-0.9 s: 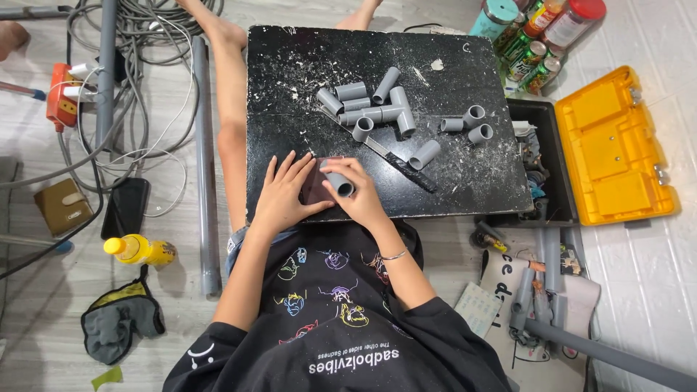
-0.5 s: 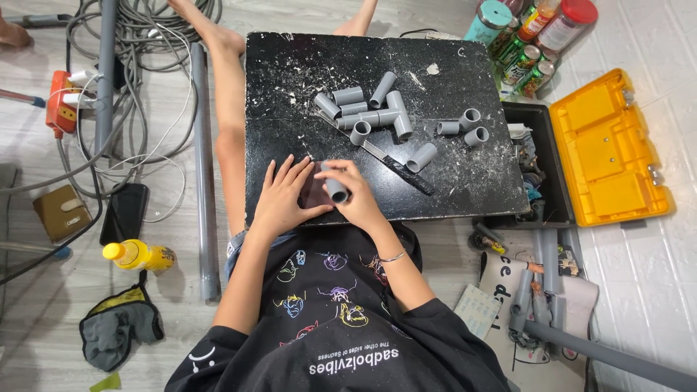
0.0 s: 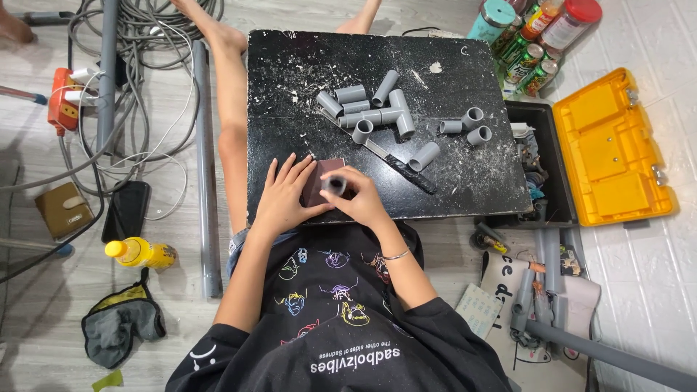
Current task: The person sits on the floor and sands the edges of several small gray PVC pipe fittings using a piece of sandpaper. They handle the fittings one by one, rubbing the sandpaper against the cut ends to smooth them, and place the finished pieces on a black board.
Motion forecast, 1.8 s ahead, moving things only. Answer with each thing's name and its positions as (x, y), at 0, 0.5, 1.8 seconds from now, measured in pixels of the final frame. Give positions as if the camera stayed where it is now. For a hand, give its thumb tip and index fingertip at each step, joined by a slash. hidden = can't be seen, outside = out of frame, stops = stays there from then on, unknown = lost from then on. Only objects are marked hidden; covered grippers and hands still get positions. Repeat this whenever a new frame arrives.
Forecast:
right hand: (323, 195)/(325, 180) (326, 190)/(328, 178) (331, 180)/(334, 174)

